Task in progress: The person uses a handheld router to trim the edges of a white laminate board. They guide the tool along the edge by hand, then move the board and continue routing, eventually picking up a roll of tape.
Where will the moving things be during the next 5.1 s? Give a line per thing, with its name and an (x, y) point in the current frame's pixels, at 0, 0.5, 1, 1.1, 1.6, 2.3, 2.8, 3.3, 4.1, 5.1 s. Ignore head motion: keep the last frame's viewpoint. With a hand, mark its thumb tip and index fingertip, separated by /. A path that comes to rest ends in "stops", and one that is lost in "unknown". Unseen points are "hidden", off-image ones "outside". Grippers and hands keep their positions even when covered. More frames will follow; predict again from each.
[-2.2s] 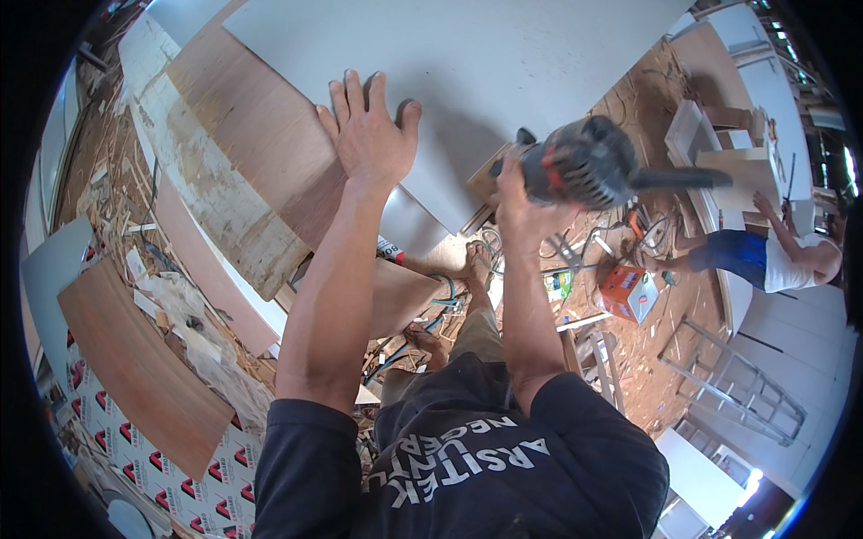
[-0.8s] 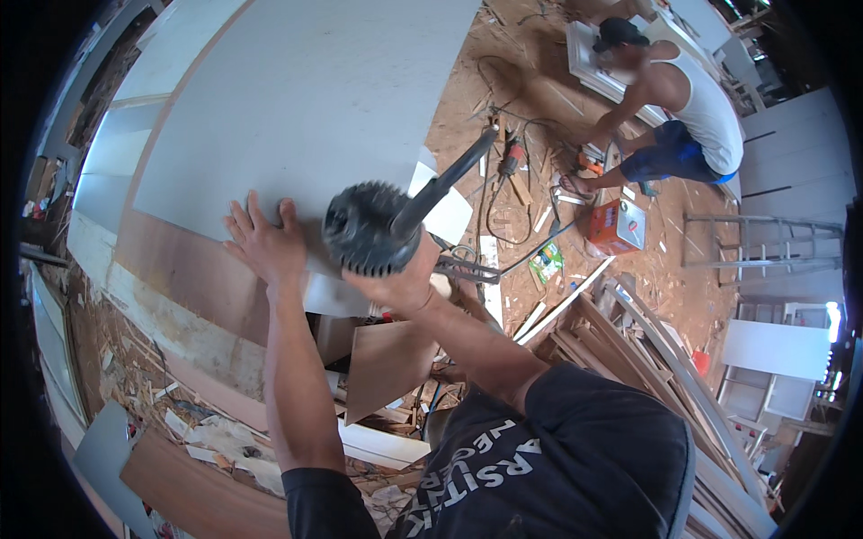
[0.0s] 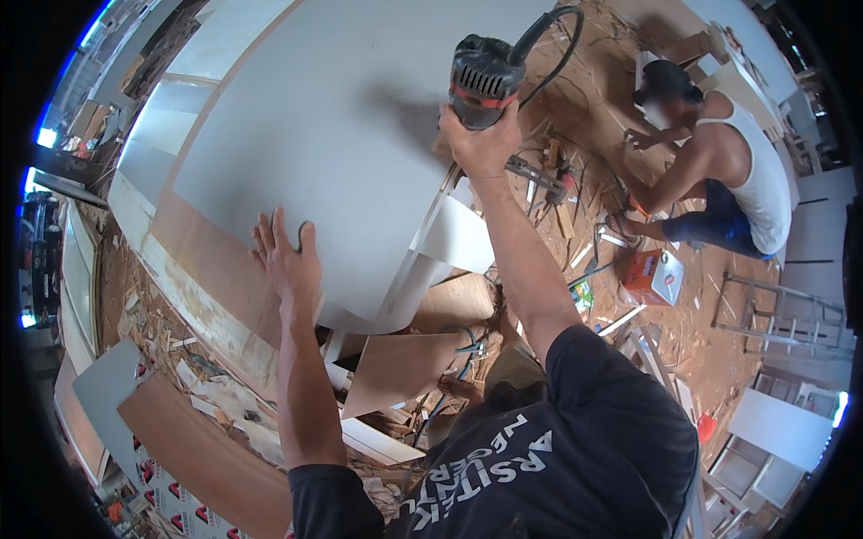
handheld trim router: (481, 89) (500, 58) (577, 132) (586, 156) (541, 212) (531, 147) (545, 102) (508, 146) (532, 19) outside
left hand: (306, 227)/(276, 209) (298, 239)/(270, 220) (291, 240)/(264, 223) (302, 228)/(275, 211) (435, 169)/(423, 158) (438, 111)/(427, 99) (400, 75)/(366, 66) (402, 72)/(369, 61) (387, 80)/(360, 70) (352, 114)/(320, 107)
right hand: (443, 111)/(484, 92) (473, 82)/(496, 62) (548, 154)/(554, 131) (556, 181)/(562, 155) (528, 245)/(538, 208) (511, 174)/(531, 147) (510, 114)/(532, 104) (475, 139)/(489, 119) (508, 26)/(535, 20) outside

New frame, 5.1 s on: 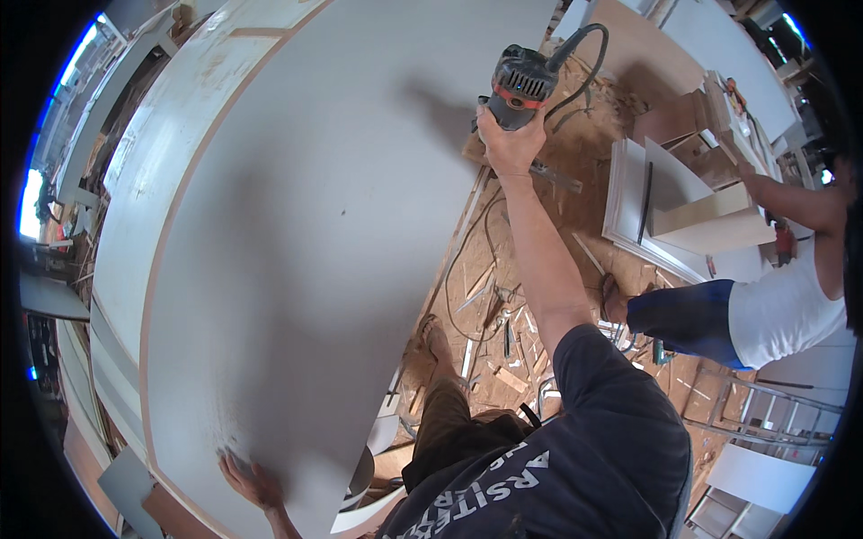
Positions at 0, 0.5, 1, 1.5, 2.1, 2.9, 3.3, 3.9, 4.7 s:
handheld trim router: (516, 93) (549, 44) (557, 4) outside outside outside outside outside outside
left hand: (252, 462)/(227, 455) (303, 306)/(262, 273) (479, 90)/(441, 64) (471, 54)/(432, 41) (431, 71)/(388, 72) outside outside stops
right hand: (484, 110)/(516, 94) (522, 50)/(542, 44) (537, 11)/(552, 5) outside outside outside outside outside outside

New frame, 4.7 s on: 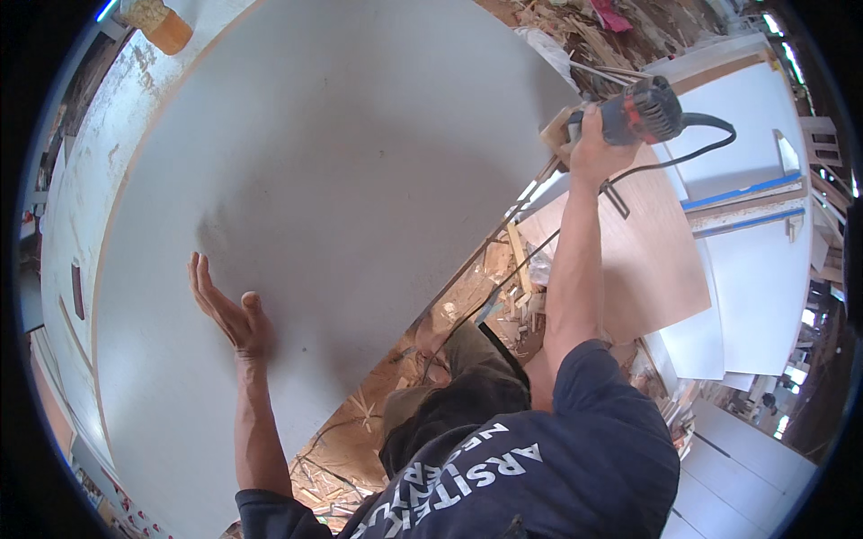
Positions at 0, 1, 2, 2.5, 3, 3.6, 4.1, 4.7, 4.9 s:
handheld trim router: (624, 119) (643, 148) (646, 108) (639, 218) (528, 364) (471, 531) (425, 432) (386, 517) (358, 508)
thin laminate offcut strip: (472, 263) (472, 263) (472, 263) hidden hidden outside (283, 505) hidden hidden
left hand: (253, 295)/(203, 256) (241, 288)/(195, 268) (236, 283)/(194, 265) (648, 247)/(665, 186) (570, 507)/(557, 513) outside (343, 527)/(353, 508) (343, 530)/(346, 461) (320, 531)/(305, 472)
right hand: (591, 107)/(620, 106) (609, 131)/(640, 126) (624, 94)/(643, 100) (577, 245)/(588, 196) (450, 435)/(461, 347) outside/(463, 500) (519, 449)/(391, 407) outside/(337, 516) (362, 463)/(328, 419)

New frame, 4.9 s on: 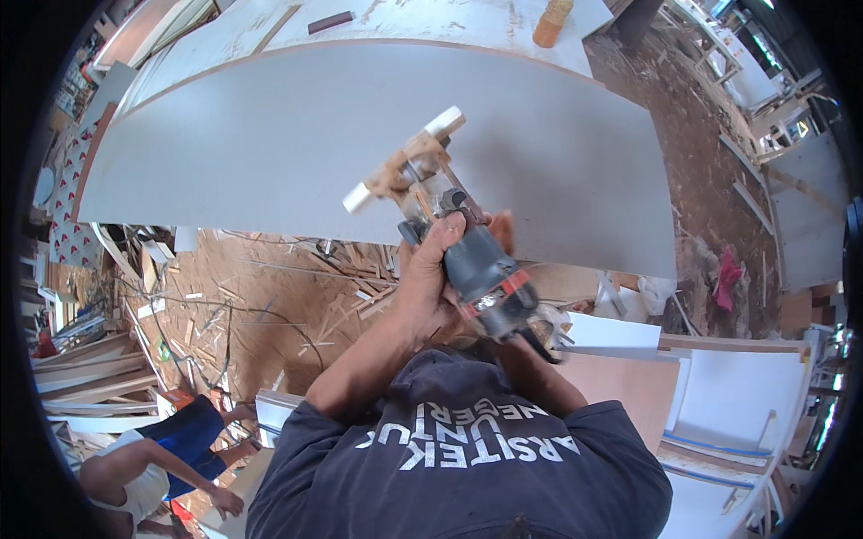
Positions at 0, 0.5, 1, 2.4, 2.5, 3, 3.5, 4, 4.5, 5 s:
handheld trim router: (469, 256) (478, 218) (467, 199) (412, 155) (394, 165) (346, 167) (353, 163) (355, 162) (354, 163) (341, 176)
wooden drawer: hidden hidden hidden hidden hidden hidden (441, 288) (443, 308) (431, 307) (449, 272)
left hand: (458, 222)/(469, 211) (451, 176)/(468, 192) (464, 171)/(466, 169) (422, 185)/(405, 177) (399, 192)/(382, 177) (352, 200)/(332, 176) (357, 195)/(344, 178) (358, 192)/(348, 177) (357, 191)/(344, 178) (347, 212)/(334, 188)
right hand: (455, 269)/(463, 235) (511, 210)/(508, 202) (489, 192)/(490, 191) (506, 240)/(493, 237) (495, 235)/(483, 231) (477, 246)/(464, 246) (473, 289)/(461, 295) (461, 327)/(475, 329) (454, 275)/(454, 270) (454, 311)/(454, 309)

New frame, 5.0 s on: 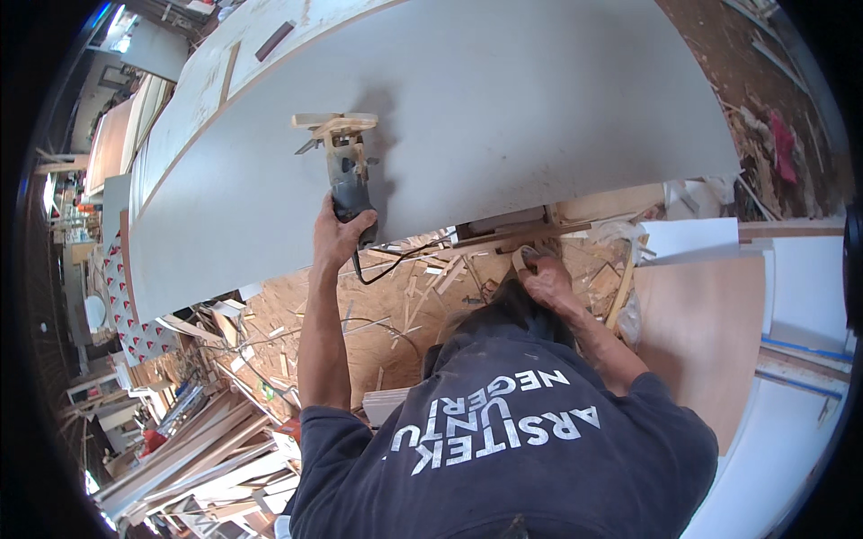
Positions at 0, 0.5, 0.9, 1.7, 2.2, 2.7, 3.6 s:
roll of masking tape: (525, 263) hidden hidden (404, 185) (400, 228) (374, 280) (375, 272)
left hand: (372, 214)/(350, 194) (372, 220)/(346, 194) (375, 225)/(343, 199) (367, 213)/(320, 202) (392, 225)/(396, 219) (364, 274)/(367, 266) (367, 270)/(366, 263)
right hand: (523, 271)/(523, 267) (481, 253)/(483, 251) (482, 219)/(486, 214) (427, 179)/(410, 185) (380, 201)/(390, 224) (346, 265)/(364, 277) (395, 256)/(384, 248)

